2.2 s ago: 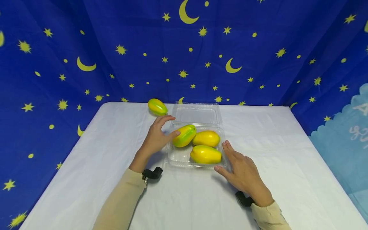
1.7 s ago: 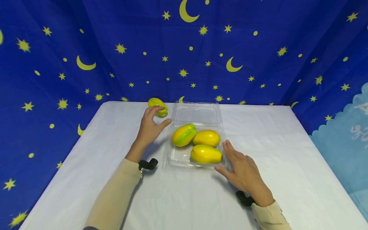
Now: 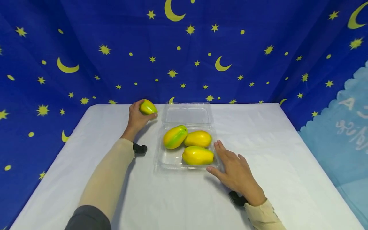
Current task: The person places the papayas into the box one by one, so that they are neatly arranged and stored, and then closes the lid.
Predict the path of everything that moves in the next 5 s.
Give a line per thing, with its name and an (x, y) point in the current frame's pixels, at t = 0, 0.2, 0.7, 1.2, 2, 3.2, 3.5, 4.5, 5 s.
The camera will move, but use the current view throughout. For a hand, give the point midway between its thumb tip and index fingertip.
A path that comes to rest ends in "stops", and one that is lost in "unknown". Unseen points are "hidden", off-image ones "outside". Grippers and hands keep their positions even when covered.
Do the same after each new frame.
yellow-green papaya: (148, 107) (148, 107) (148, 107) (148, 106) (147, 105) (149, 103) (151, 108) (165, 134) (168, 145)
left hand: (148, 107) (148, 107) (147, 107) (147, 105) (147, 104) (149, 106) (151, 113) (164, 139) (166, 152)

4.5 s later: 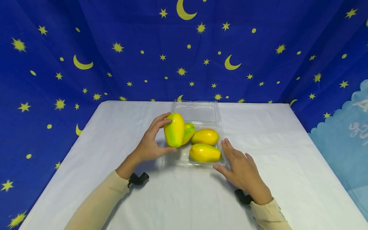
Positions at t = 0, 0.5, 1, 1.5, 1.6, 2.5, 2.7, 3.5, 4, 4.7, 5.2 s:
yellow-green papaya: (174, 130) (177, 141) (183, 144) (185, 145) (184, 145) (182, 146) stops
left hand: (173, 136) (175, 148) (180, 150) (181, 149) (180, 149) (177, 150) (178, 150) (178, 143) (176, 132) (169, 112) (167, 110)

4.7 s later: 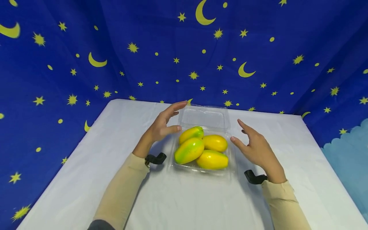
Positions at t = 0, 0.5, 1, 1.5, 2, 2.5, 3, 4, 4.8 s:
clear plastic box lid: (204, 118) (204, 118) (204, 118) (204, 117) (204, 115) (206, 112) (207, 108) (211, 104) (210, 109)

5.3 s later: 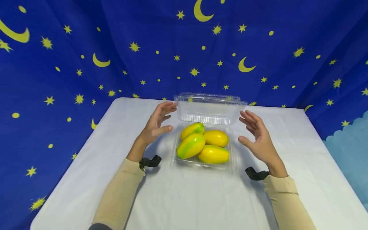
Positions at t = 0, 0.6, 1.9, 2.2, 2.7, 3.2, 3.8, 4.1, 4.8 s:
clear plastic box lid: (209, 107) (210, 107) (209, 113) (209, 118) (207, 127) (206, 132) (206, 136) stops
left hand: (172, 114) (170, 116) (172, 124) (171, 128) (171, 137) (170, 144) (171, 147) stops
right hand: (240, 125) (240, 127) (240, 134) (239, 138) (238, 145) (238, 148) (238, 150) (236, 151) (233, 154)

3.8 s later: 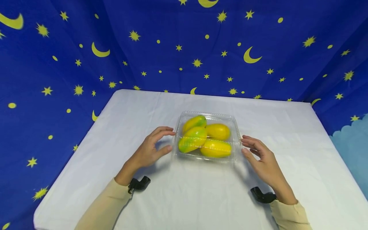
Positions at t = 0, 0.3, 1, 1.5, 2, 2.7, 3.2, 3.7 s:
left hand: (172, 141) (172, 139) (173, 141) (173, 144) (174, 146) (176, 148) (174, 146) (173, 143)
right hand: (240, 146) (239, 146) (235, 150) stops

